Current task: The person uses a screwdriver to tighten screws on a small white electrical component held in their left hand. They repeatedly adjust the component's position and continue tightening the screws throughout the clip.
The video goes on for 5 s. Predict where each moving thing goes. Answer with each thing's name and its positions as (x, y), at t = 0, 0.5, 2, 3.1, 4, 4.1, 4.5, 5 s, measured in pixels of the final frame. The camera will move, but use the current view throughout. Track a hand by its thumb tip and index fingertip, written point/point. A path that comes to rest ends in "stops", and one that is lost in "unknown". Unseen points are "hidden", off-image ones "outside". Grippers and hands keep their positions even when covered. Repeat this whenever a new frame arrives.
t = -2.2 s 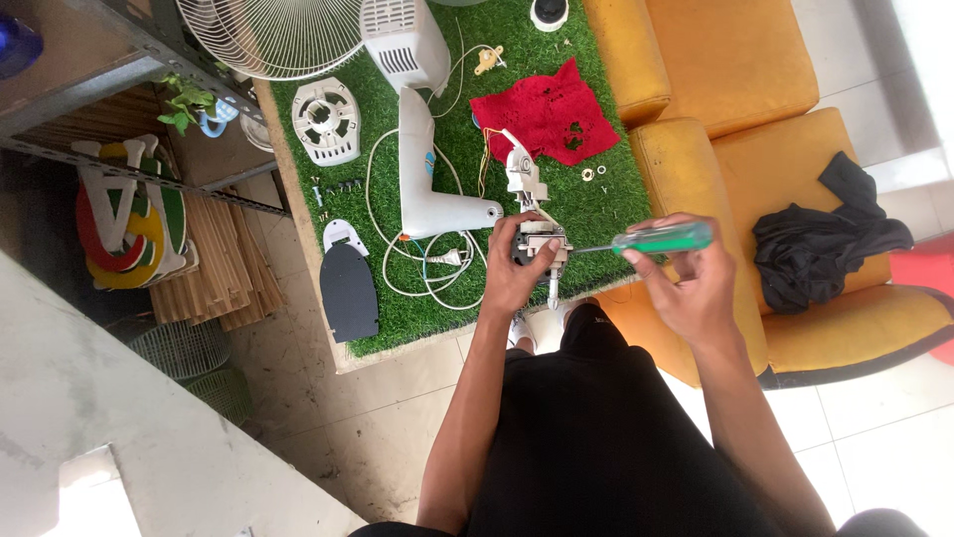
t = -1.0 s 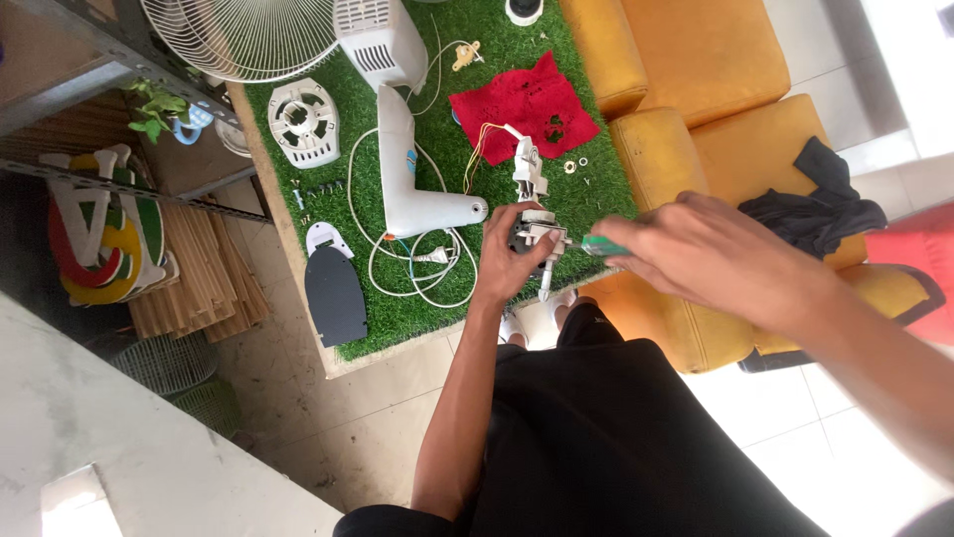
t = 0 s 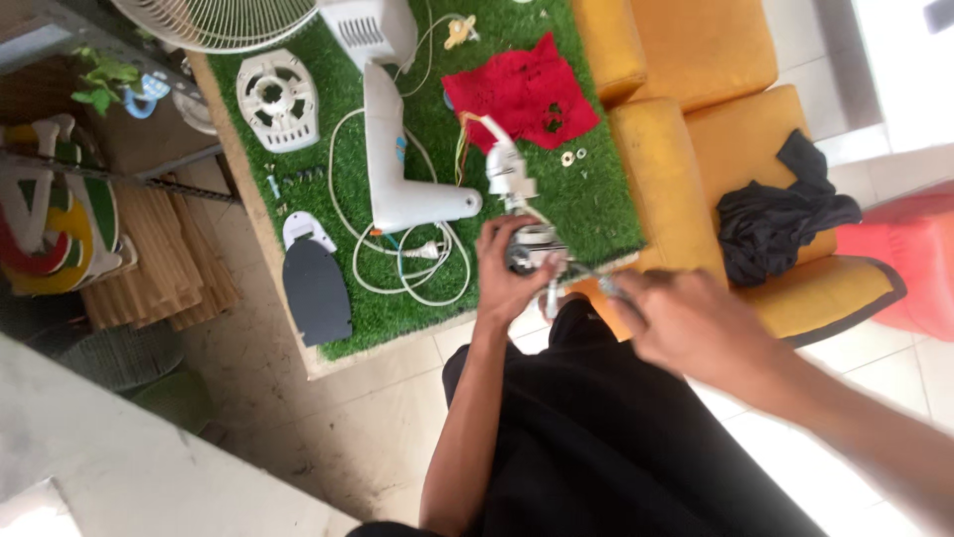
green-handled screwdriver: (608, 286) (582, 262) (658, 319) (675, 297) (649, 143) (640, 111) (553, 6) outside
fan motor with white gearbox: (534, 249) (501, 240) (569, 264) (575, 254) (535, 236) (526, 240) (534, 222) (534, 209)
left hand: (557, 259)/(534, 224) (504, 235)/(497, 211) (600, 288)/(568, 238) (608, 273)/(573, 232) (537, 240)/(512, 217) (523, 237)/(504, 221) (535, 215)/(513, 200) (547, 204)/(518, 188)
right hand: (611, 303)/(614, 285) (607, 287)/(597, 254) (676, 354)/(659, 305) (696, 326)/(687, 295) (633, 165)/(628, 160) (623, 131)/(618, 129) (543, 28)/(536, 18) (525, 25)/(532, 15)

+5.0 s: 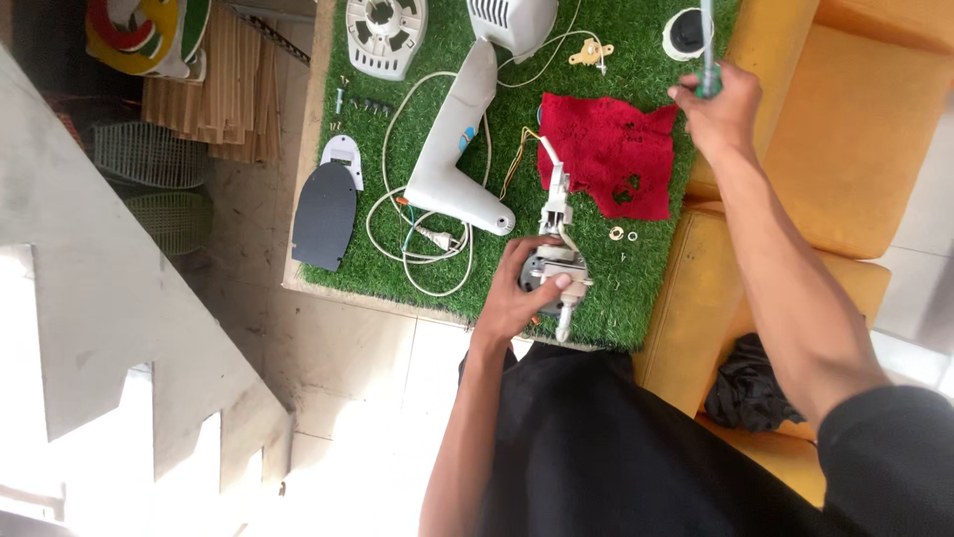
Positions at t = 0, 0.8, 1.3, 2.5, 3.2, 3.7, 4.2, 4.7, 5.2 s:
green-handled screwdriver: (708, 67) (646, 350) (592, 311) (550, 279) (556, 272) (557, 273) (565, 265) (630, 297) (651, 358)
fan motor with white gearbox: (555, 274) (564, 292) (571, 310) (583, 312) (577, 313) (579, 315) (587, 311) (590, 313) (592, 319)
left hand: (567, 281)/(556, 243) (573, 297)/(566, 263) (571, 340)/(582, 285) (597, 331)/(590, 286) (591, 327)/(582, 299) (592, 331)/(586, 287) (604, 331)/(584, 275) (604, 336)/(588, 282) (608, 346)/(592, 288)
right hand: (675, 85)/(689, 80) (596, 339)/(604, 331) (561, 328)/(571, 315) (579, 295)/(576, 290) (583, 298)/(581, 290) (576, 299)/(582, 289) (582, 298)/(591, 283) (652, 345)/(642, 292) (670, 396)/(666, 350)

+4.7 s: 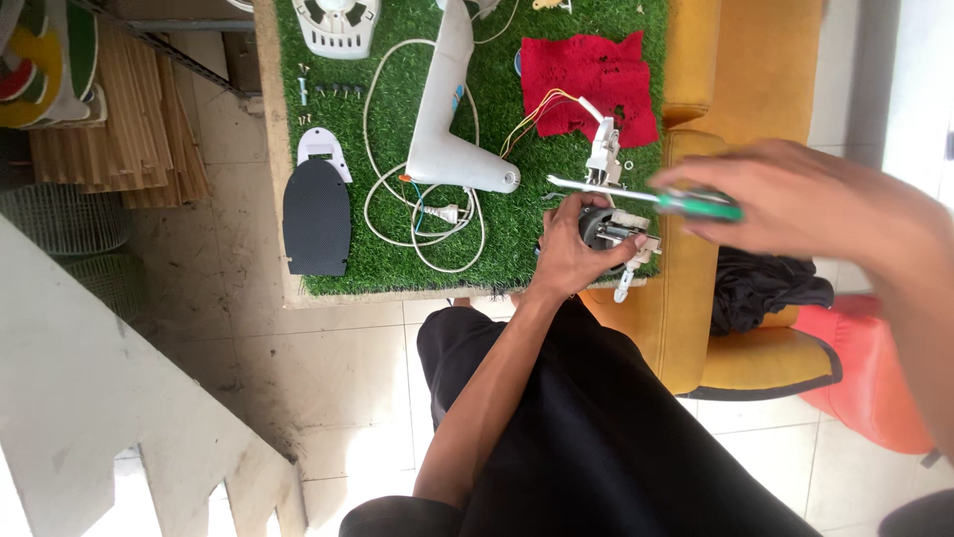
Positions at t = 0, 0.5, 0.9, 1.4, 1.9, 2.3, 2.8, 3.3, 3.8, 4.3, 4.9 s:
green-handled screwdriver: (663, 200) (700, 249) (693, 250) (686, 254) (678, 259) (681, 260) (680, 250) (675, 265) (676, 259) (681, 266) (684, 259)
left hand: (639, 249)/(601, 208) (644, 258)/(606, 212) (644, 258)/(606, 212) (639, 258)/(609, 211) (640, 259)/(608, 212) (639, 262)/(607, 223) (645, 271)/(608, 230) (639, 274)/(610, 230) (628, 268)/(605, 227) (623, 267)/(600, 229) (620, 266)/(598, 229)
right hand: (701, 235)/(671, 193) (733, 273)/(709, 238) (717, 274)/(696, 236) (716, 278)/(716, 261) (690, 289)/(698, 256) (700, 289)/(697, 253) (690, 274)/(703, 245) (709, 277)/(712, 240) (692, 289)/(705, 256) (702, 302)/(698, 258) (692, 307)/(689, 261)

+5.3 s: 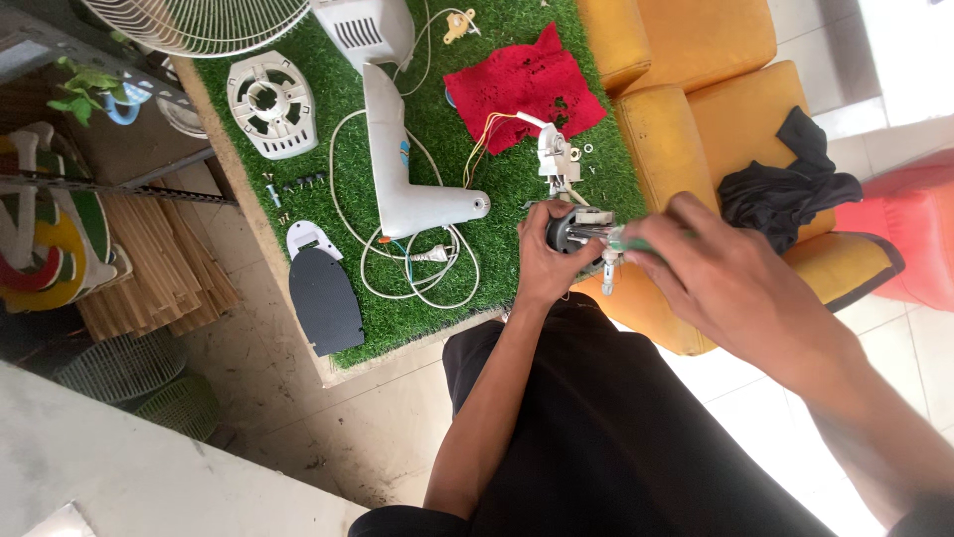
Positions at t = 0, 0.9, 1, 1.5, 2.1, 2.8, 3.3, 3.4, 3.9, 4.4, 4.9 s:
green-handled screwdriver: (620, 240) (615, 229) (610, 230) (611, 219) (616, 217) (614, 220) (619, 212) (625, 209) (638, 211) (637, 216) (661, 230)
fan motor with white gearbox: (581, 234) (580, 228) (578, 227) (590, 228) (591, 227) (587, 221) (592, 227) (593, 225) (601, 229) stops
left hand: (601, 244)/(569, 215) (607, 247)/(581, 197) (608, 252)/(577, 196) (619, 255)/(595, 192) (609, 252)/(596, 196) (602, 242)/(585, 191) (610, 252)/(596, 196) (609, 250)/(598, 198) (616, 251)/(605, 200) stops
right hand: (638, 264)/(641, 236) (632, 246)/(646, 224) (639, 254)/(641, 225) (628, 240)/(635, 212) (629, 232)/(640, 201) (644, 240)/(656, 211) (637, 222)/(664, 197) (651, 217)/(679, 198) (667, 227)/(679, 195) (663, 229)/(663, 204) (680, 241)/(695, 217)

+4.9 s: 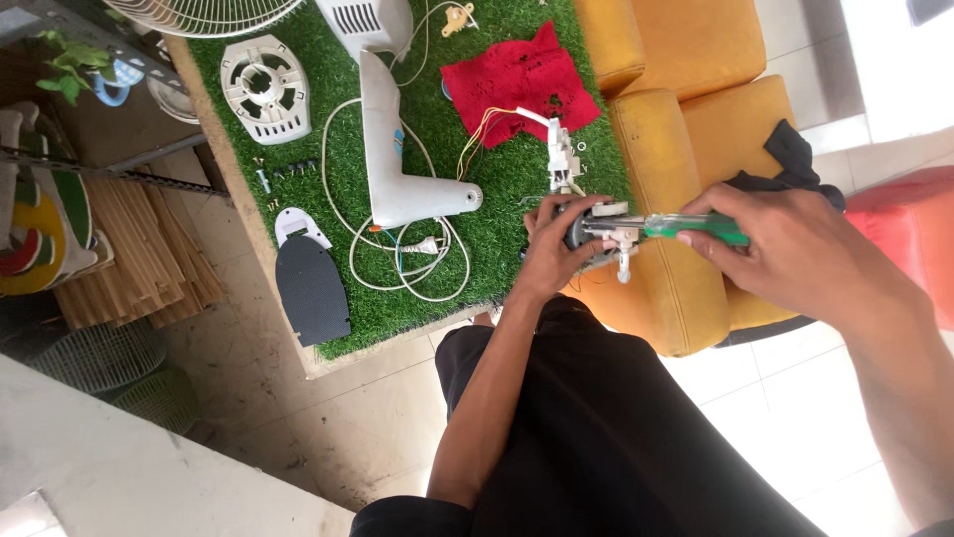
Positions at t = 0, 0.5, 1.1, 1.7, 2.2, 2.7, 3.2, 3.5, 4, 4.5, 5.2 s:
green-handled screwdriver: (662, 225) (657, 227) (648, 221) (645, 218) (643, 215) (641, 214) (637, 210) (635, 211) (641, 205) stops
left hand: (611, 253)/(605, 204) (611, 253)/(604, 201) (606, 247)/(593, 195) stops
right hand: (681, 236)/(696, 213) (678, 238)/(709, 223) (680, 239)/(696, 206) (671, 226)/(700, 203) (678, 245)/(688, 201) (663, 235)/(662, 208) (648, 221)/(662, 194) (658, 227)/(658, 197) (654, 216)/(669, 193) (665, 218)/(672, 194) (684, 223)/(682, 193)

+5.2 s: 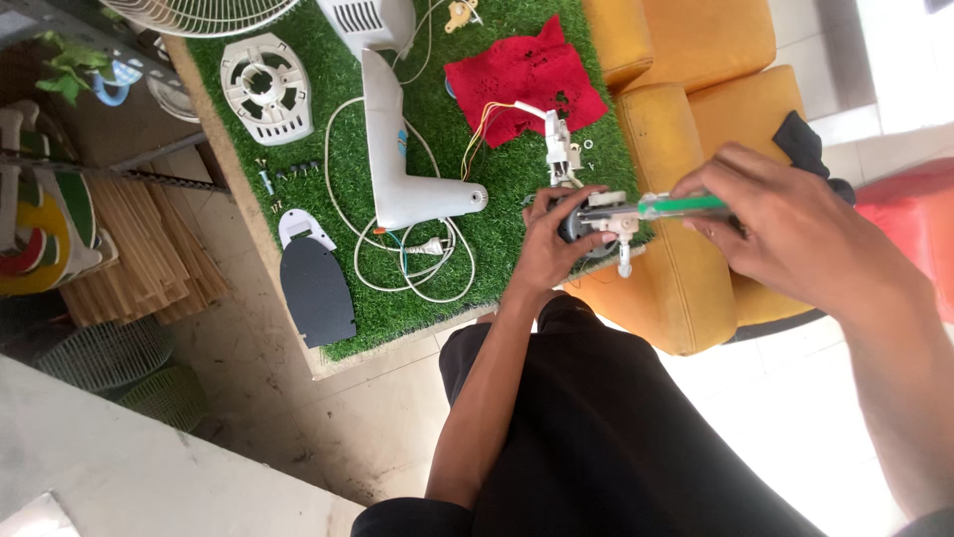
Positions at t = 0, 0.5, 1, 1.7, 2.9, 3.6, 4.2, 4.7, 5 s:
green-handled screwdriver: (654, 207) (664, 219) (679, 226) (694, 247) (687, 253) (806, 195) (635, 208) (608, 181) (600, 169)
fan motor with white gearbox: (598, 222) (602, 227) (608, 232) (612, 237) (610, 240) (607, 238) (541, 218) (552, 203) (545, 196)
left hand: (612, 246)/(602, 192) (616, 251)/(606, 197) (620, 260)/(617, 208) (622, 262)/(621, 214) (623, 266)/(621, 213) (615, 263)/(614, 210) (521, 199)/(498, 194) (530, 192)/(513, 175) (526, 195)/(506, 164)
right hand: (694, 225)/(691, 194) (695, 241)/(702, 200) (704, 228)/(721, 224) (730, 263)/(736, 238) (713, 279)/(715, 240) (814, 238)/(804, 226) (610, 247)/(614, 224) (586, 229)/(588, 206) (580, 221)/(582, 199)

